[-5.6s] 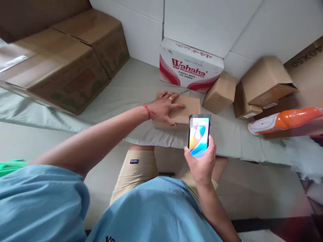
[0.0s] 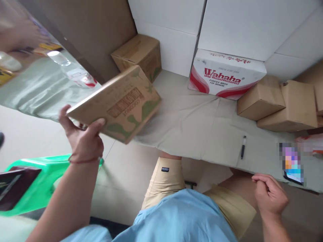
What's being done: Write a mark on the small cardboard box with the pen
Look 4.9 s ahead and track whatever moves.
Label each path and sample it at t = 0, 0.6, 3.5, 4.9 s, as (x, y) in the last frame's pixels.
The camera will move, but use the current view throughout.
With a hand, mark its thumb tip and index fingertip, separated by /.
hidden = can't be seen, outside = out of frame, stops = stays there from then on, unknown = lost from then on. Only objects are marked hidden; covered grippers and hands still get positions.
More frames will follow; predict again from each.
green-printed coconut carton: (152, 115) (212, 148) (243, 144) (248, 152)
black and white pen: (243, 147) (246, 143) outside (283, 102)
right hand: (260, 180)/(252, 181) (242, 149)/(244, 148) outside (246, 112)/(246, 118)

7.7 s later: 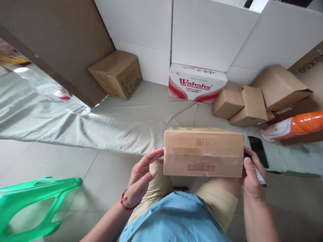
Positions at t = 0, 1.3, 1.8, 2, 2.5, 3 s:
green-printed coconut carton: (203, 153) (193, 152) (203, 131) (214, 128) (212, 123) (196, 102)
black and white pen: (258, 175) (224, 146) (242, 174) (251, 172) (239, 137) (207, 148)
left hand: (154, 170)/(159, 151) (208, 216)/(215, 154) unknown
right hand: (247, 158)/(241, 149) (216, 140)/(213, 137) (229, 157)/(224, 160) (237, 155)/(237, 159) (232, 128)/(230, 129) (199, 142)/(207, 128)

